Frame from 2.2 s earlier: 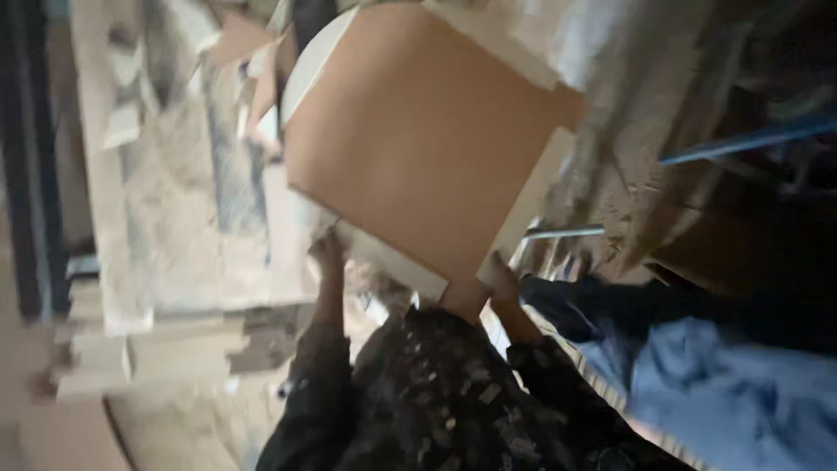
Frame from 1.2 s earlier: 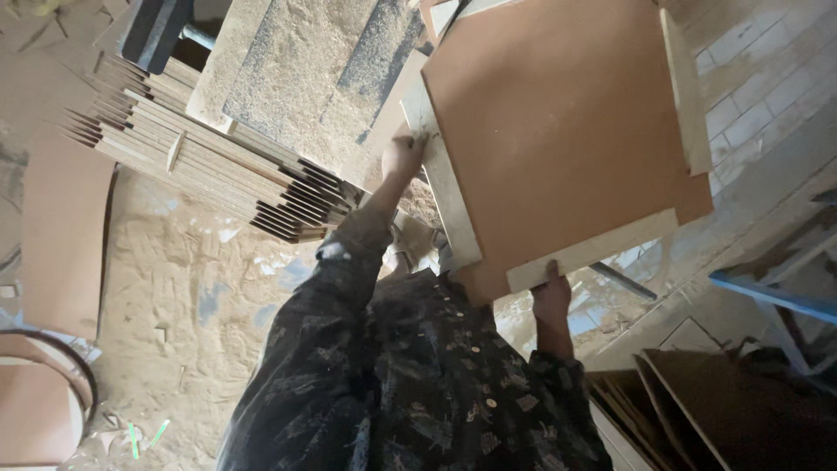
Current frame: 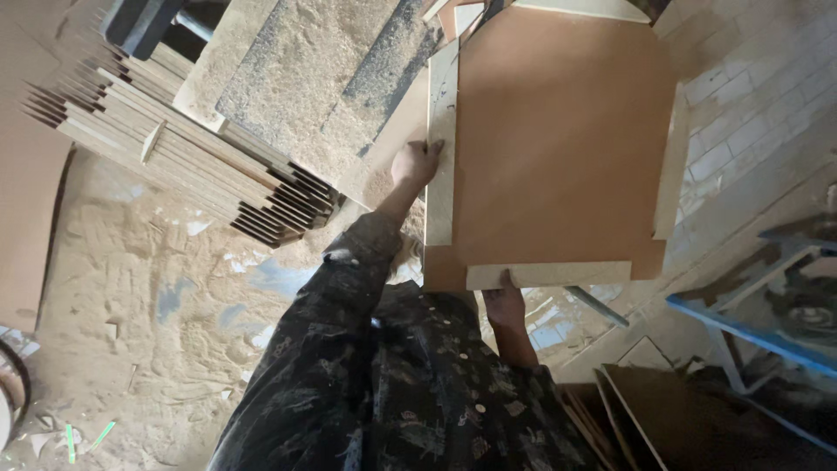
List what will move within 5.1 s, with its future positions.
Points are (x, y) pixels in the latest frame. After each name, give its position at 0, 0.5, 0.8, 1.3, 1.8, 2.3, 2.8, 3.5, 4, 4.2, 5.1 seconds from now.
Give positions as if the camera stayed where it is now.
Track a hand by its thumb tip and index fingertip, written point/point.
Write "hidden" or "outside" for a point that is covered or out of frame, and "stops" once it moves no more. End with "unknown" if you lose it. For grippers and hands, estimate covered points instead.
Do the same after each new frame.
brown board with pale wooden edge strips: (556, 144) (571, 122) (542, 158) (543, 157) (557, 138) (537, 158) (536, 155) (543, 144) (532, 146) (532, 150) (545, 114)
left hand: (446, 136)/(433, 152) (462, 99)/(445, 120) (428, 143)/(413, 161) (426, 175)/(413, 176) (438, 151)/(421, 160) (419, 153)/(402, 160) (423, 116)/(407, 123) (362, 122)/(347, 128) (416, 195)/(415, 209) (412, 200)/(415, 216) (423, 153)/(418, 178)
right hand: (509, 260)/(502, 251) (516, 238)/(508, 230) (522, 273)/(505, 262) (525, 269)/(513, 260) (527, 248)/(515, 240) (503, 260)/(485, 252) (484, 242)/(461, 238) (454, 236)/(441, 233) (463, 236)/(430, 233) (509, 264)/(483, 253) (534, 265)/(532, 267)

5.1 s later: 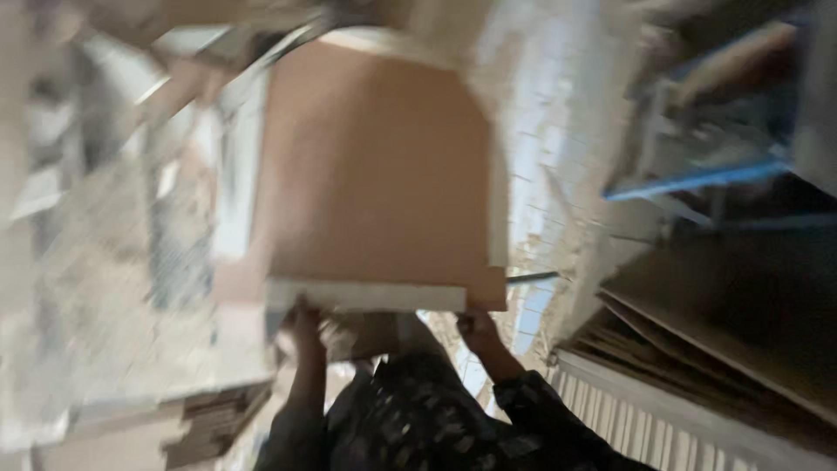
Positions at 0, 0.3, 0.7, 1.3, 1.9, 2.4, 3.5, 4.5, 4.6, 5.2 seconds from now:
brown board with pale wooden edge strips: (366, 177) (364, 177) (375, 202) (389, 169) (392, 128) (395, 199) (387, 208) (388, 171) (391, 170) (391, 195)
left hand: (295, 281)/(307, 302) (289, 286)/(303, 301) (299, 314)/(314, 326) (300, 285)/(313, 301) (302, 216)/(312, 229) (314, 323)/(324, 333) (285, 309)/(297, 320) (289, 251)/(294, 261) (286, 242)/(290, 253) (305, 282)/(309, 306)
right hand: (457, 293)/(457, 295) (458, 303)/(456, 293) (455, 337)/(456, 331) (466, 311)/(462, 293) (473, 279)/(469, 259) (511, 267)/(497, 261) (491, 296)/(487, 286) (472, 276)/(464, 273) (470, 269)/(466, 267) (463, 304)/(467, 288)

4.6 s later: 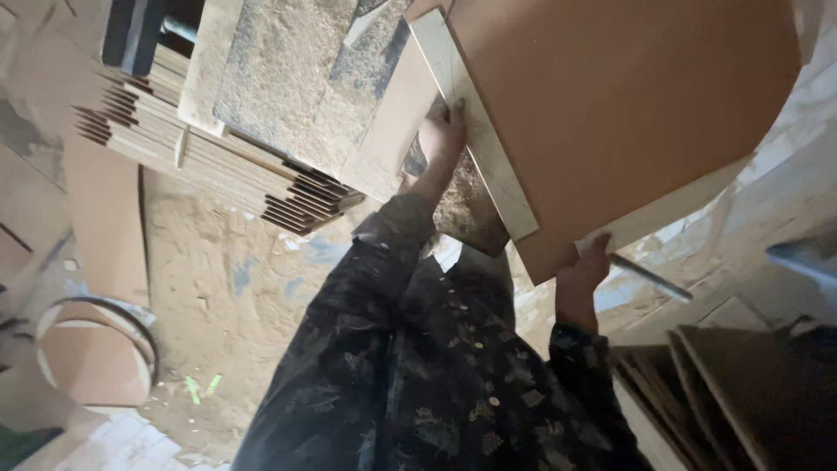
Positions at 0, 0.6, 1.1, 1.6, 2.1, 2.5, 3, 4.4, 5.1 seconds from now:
brown board with pale wooden edge strips: (619, 73) (598, 102) (588, 122) (588, 112) (592, 110) (595, 106) (618, 63) (595, 103) (588, 109)
left hand: (463, 87)/(456, 102) (454, 140)/(441, 165) (440, 150)/(432, 169) (441, 119)/(431, 138) (453, 133)/(448, 144) (445, 137)/(432, 151) (473, 68)/(459, 81) (421, 160)/(416, 168) (411, 145)/(408, 159)
right hand: (609, 231)/(600, 226) (578, 258)/(590, 247) (582, 271)/(578, 262) (566, 263)/(560, 253) (544, 265)/(536, 255) (525, 262)/(513, 254) (550, 221)/(539, 211) (552, 248)/(541, 237) (530, 248)/(522, 241)

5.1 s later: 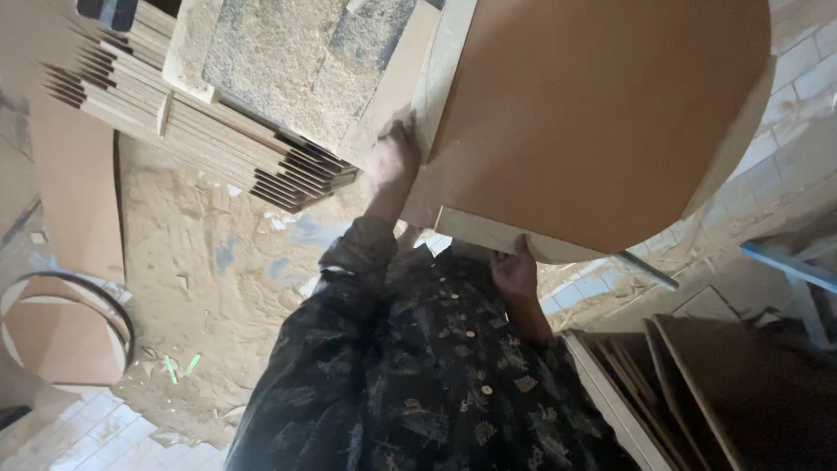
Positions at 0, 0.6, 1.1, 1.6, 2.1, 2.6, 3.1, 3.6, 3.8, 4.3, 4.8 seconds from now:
brown board with pale wooden edge strips: (588, 94) (571, 96) (578, 87) outside (605, 66) (586, 88) (582, 96) (581, 97) (579, 97) (572, 101) (599, 68)
left hand: (408, 123)/(404, 137) (414, 34)/(405, 48) (417, 180)/(417, 188) (499, 55)/(480, 32) (447, 150)/(438, 168) (433, 165)/(430, 181) (421, 141)/(419, 158) (415, 141)/(412, 159) (417, 136)/(411, 154) (434, 144)/(426, 158) (444, 81)/(437, 102)
right hand: (522, 232)/(514, 225) (511, 222)/(493, 210) (519, 222)/(506, 211) (557, 141)/(553, 125) (618, 214)/(605, 200) (620, 227)/(611, 211) (597, 233)/(587, 219) (591, 239)/(582, 226) (584, 237)/(575, 224) (564, 237)/(555, 227) (554, 213)/(548, 208)

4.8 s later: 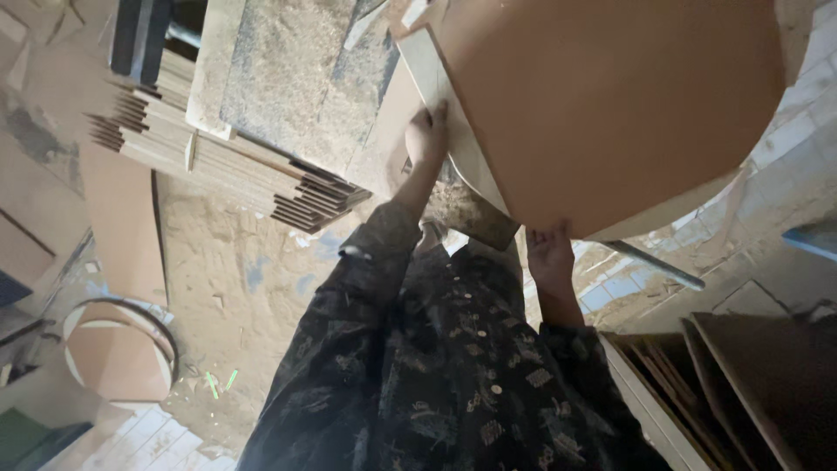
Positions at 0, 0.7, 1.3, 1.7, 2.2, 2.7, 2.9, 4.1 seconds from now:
brown board with pale wooden edge strips: (602, 72) (649, 33) (587, 99) (592, 89) (597, 72) (620, 55) (634, 48) (606, 91)
left hand: (447, 98)/(442, 118) (480, 11)/(471, 41) (432, 105)/(430, 128) (439, 59)/(433, 85) (452, 107)/(444, 120) (471, 60)/(460, 79) (478, 38)/(469, 56) (448, 98)/(444, 112)
right hand: (568, 219)/(561, 214) (592, 165)/(580, 161) (637, 236)/(628, 225) (612, 234)/(598, 222) (603, 225)/(587, 215) (620, 198)/(600, 192) (626, 190)/(610, 183) (571, 233)/(562, 222)

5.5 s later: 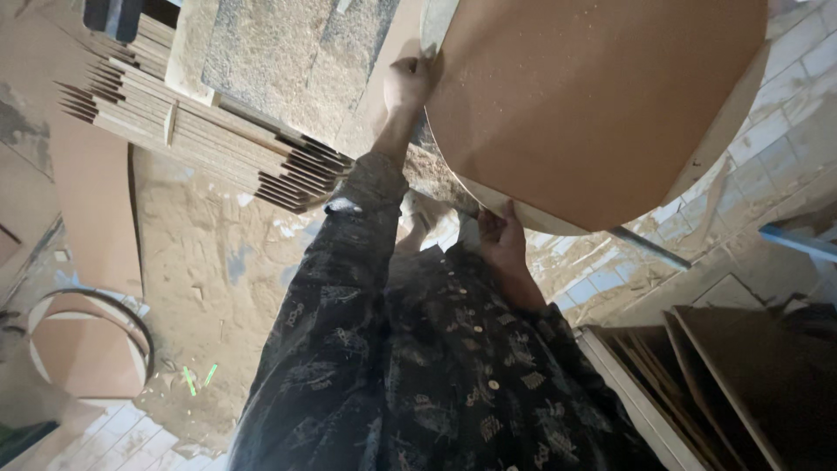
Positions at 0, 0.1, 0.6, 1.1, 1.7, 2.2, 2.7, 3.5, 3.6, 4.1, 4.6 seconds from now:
brown board with pale wooden edge strips: (592, 76) (591, 79) (592, 75) (587, 75) (580, 69) (586, 78) (544, 197) (228, 325) (169, 342) outside outside
left hand: (434, 39)/(427, 70) (435, 51)/(430, 79) (439, 71)/(431, 95) (438, 41)/(431, 73) (438, 15)/(429, 50) (458, 55)/(444, 82) (412, 226)/(423, 219) (338, 452)/(343, 452) (312, 465)/(317, 463) outside (219, 463)/(230, 460)
right hand: (512, 195)/(498, 194) (510, 193)/(495, 191) (496, 187)/(468, 188) (524, 200)/(498, 195) (507, 193)/(484, 192) (516, 234)/(517, 217) (544, 304)/(546, 289) (317, 383)/(302, 361) (252, 396)/(241, 382) outside (268, 296)/(281, 273)

